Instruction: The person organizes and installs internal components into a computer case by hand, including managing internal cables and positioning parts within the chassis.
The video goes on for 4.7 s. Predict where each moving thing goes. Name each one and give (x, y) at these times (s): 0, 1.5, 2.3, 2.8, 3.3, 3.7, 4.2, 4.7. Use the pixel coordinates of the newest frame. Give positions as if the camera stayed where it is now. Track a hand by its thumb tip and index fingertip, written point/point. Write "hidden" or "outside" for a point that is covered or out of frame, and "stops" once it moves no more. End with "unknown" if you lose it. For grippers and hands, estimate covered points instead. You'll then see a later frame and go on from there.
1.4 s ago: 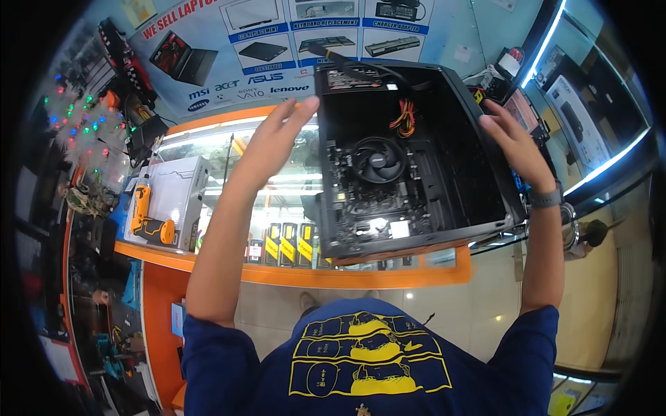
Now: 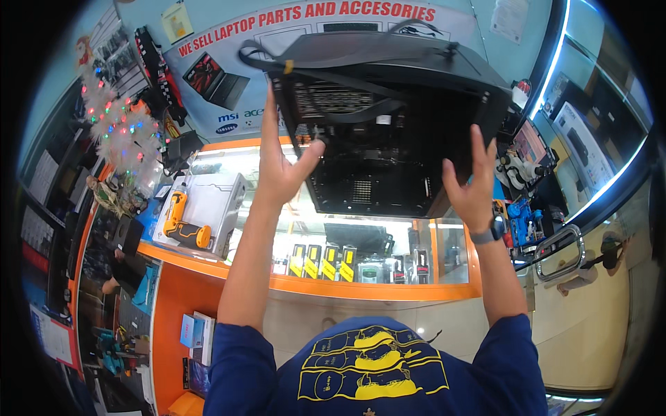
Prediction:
flat black ribbon cable: (338, 83) (381, 222) (394, 193) (401, 188) (406, 184) (409, 181) (371, 232) (355, 231)
thin flat black cable with connectors: hidden hidden (377, 228) hidden hidden hidden (414, 261) (457, 248)
left hand: (311, 133)/(279, 87) (386, 223)/(385, 216) (346, 277)/(345, 271) (152, 218)/(153, 218) (153, 216)/(154, 212) (199, 232)/(206, 218) (377, 250)/(393, 243) (367, 245)/(374, 234)
right hand: (454, 163)/(474, 126) (407, 212)/(399, 209) (404, 213)/(400, 212) (451, 215)/(434, 193) (461, 224)/(470, 203) (400, 206)/(418, 179) (428, 265)/(423, 246) (486, 270)/(480, 256)

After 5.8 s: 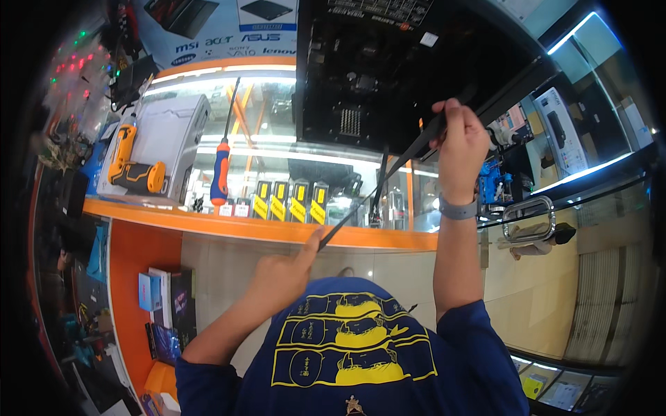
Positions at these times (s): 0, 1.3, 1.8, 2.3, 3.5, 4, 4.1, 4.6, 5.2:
flat black ribbon cable: (395, 168) (395, 177) (364, 231) (364, 254) (372, 267) (365, 268) (367, 265) (377, 258) (354, 279)
left hand: (305, 265)/(317, 227) (456, 100)/(455, 109) (368, 295)/(362, 267) (310, 326)/(318, 326) (308, 348)/(313, 344) (311, 346)/(318, 351) (312, 342)/(320, 347) (317, 334)/(317, 331) (305, 343)/(305, 340)
right hand: (456, 100)/(435, 110) (396, 249)/(372, 248) (387, 241)/(361, 224) (323, 311)/(310, 302) (323, 336)/(314, 325) (325, 339)/(313, 327) (323, 336)/(313, 326) (319, 325)/(313, 323) (339, 300)/(330, 297)

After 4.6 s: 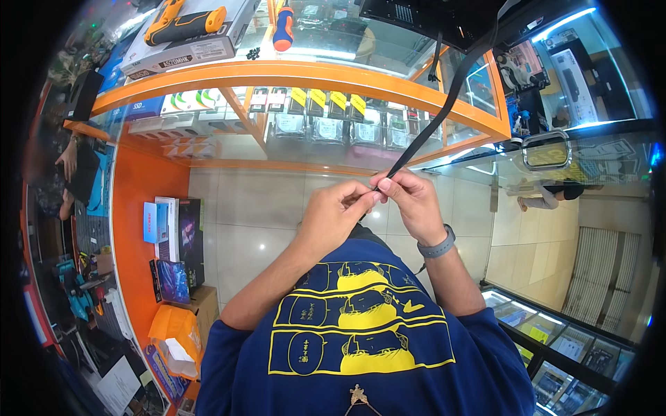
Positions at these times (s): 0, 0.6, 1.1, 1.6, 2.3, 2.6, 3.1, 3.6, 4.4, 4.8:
flat black ribbon cable: (437, 120) (417, 138) (429, 102) (451, 62) (442, 41) (466, 36) (469, 35) (478, 30) (474, 35) (482, 37)
left hand: (378, 200)/(374, 200) (366, 207)/(363, 208) (355, 200)/(351, 199) (444, 77)/(438, 88) (424, 71)/(417, 73) (451, 49)/(447, 58) (452, 48)/(448, 61) (445, 55)/(437, 60) (513, 11)/(507, 15) (513, 6)/(509, 9)
right hand: (382, 184)/(373, 186) (414, 141)/(400, 142) (460, 59)/(447, 60) (450, 61)/(443, 69) (452, 30)/(448, 38) (459, 35)/(446, 39) (462, 35)/(444, 37) (496, 14)/(482, 12) (498, 11)/(487, 11) (500, 9)/(489, 9)

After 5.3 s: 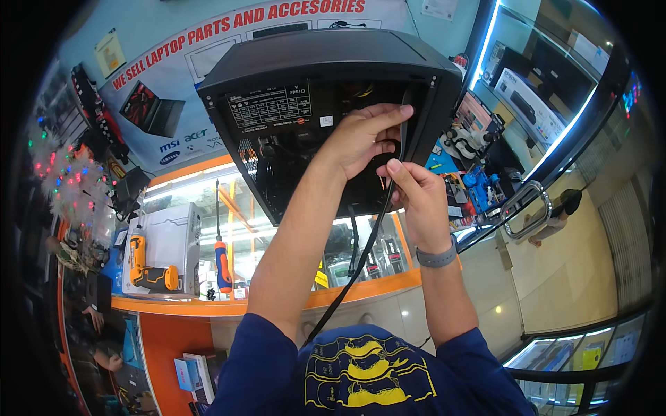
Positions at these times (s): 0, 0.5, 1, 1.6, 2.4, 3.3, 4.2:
flat black ribbon cable: (380, 218) (375, 220) (357, 214) (351, 206) (387, 118) (375, 201) (334, 223)
thin flat black cable with connectors: (355, 237) (355, 237) (355, 237) (355, 237) (393, 190) (305, 174) (432, 184)
left hand: (404, 109)/(406, 114) (405, 117)/(406, 117) (380, 110)/(382, 114) (376, 105)/(380, 110) (397, 122)/(388, 115) (378, 105)/(405, 120) (387, 127)/(392, 142)
right hand: (392, 164)/(381, 172) (386, 159)/(375, 165) (360, 166)/(361, 155) (335, 131)/(341, 125) (404, 233)/(406, 188) (379, 136)/(342, 130) (452, 203)/(439, 198)

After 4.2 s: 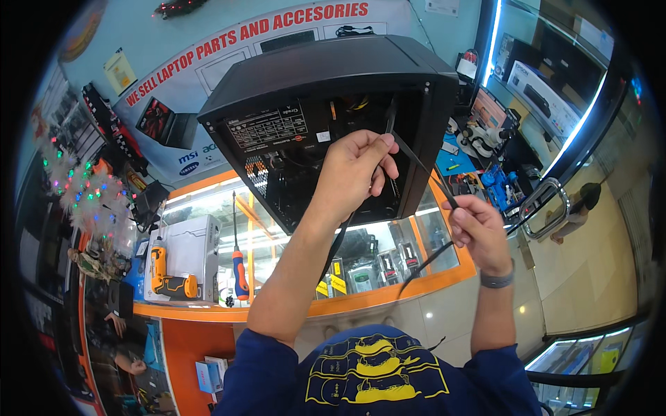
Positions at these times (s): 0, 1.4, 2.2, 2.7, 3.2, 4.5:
flat black ribbon cable: (341, 234) (380, 226) (382, 157) (371, 233) (358, 241) (402, 244)
thin flat black cable with connectors: (442, 189) (315, 177) (427, 227) (384, 160) (388, 207) (413, 236)
left hand: (389, 136)/(396, 151) (374, 139)/(389, 153) (380, 177)/(373, 178) (364, 170)/(385, 184) (367, 211)/(377, 220) (393, 255)/(401, 261)
right hand: (460, 208)/(448, 204) (403, 167)/(375, 156) (457, 282)/(448, 271) (410, 197)/(391, 175) (402, 225)/(393, 227) (413, 243)/(405, 245)

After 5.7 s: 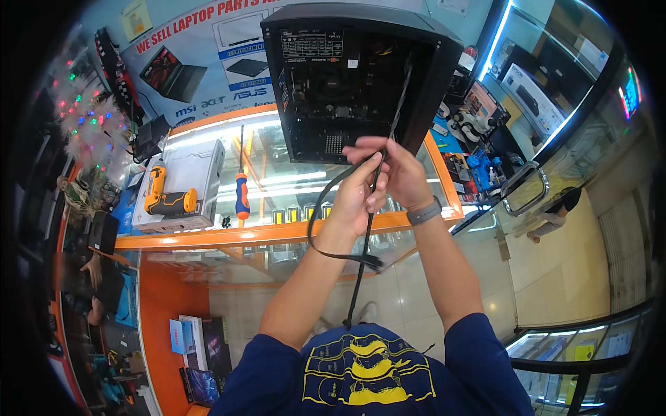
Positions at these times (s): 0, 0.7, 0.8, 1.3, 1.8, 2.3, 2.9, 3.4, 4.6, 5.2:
flat black ribbon cable: (369, 224) (383, 190) (383, 189) (391, 158) (393, 163) (392, 164) (388, 181) (379, 194) (311, 234) (354, 256)
thin flat black cable with connectors: (323, 192) (343, 177) (342, 186) (359, 209) (364, 210) (364, 208) (361, 208) (348, 207) (362, 236) (334, 223)
left hand: (371, 156)/(382, 168) (371, 169)/(387, 188) (368, 171)/(386, 188) (373, 183)/(380, 177) (377, 187)/(382, 179) (376, 187)/(381, 179) (375, 187)/(383, 180) (369, 179)/(382, 180) (374, 195)/(367, 183) (362, 216)/(378, 225)
right hand: (393, 139)/(364, 139) (394, 165)/(380, 170) (390, 166)/(376, 168) (385, 172)/(390, 142) (401, 159)/(390, 144) (384, 178)/(385, 147) (401, 162)/(389, 144) (387, 176)/(385, 146) (372, 280)/(363, 249) (368, 188)/(360, 209)

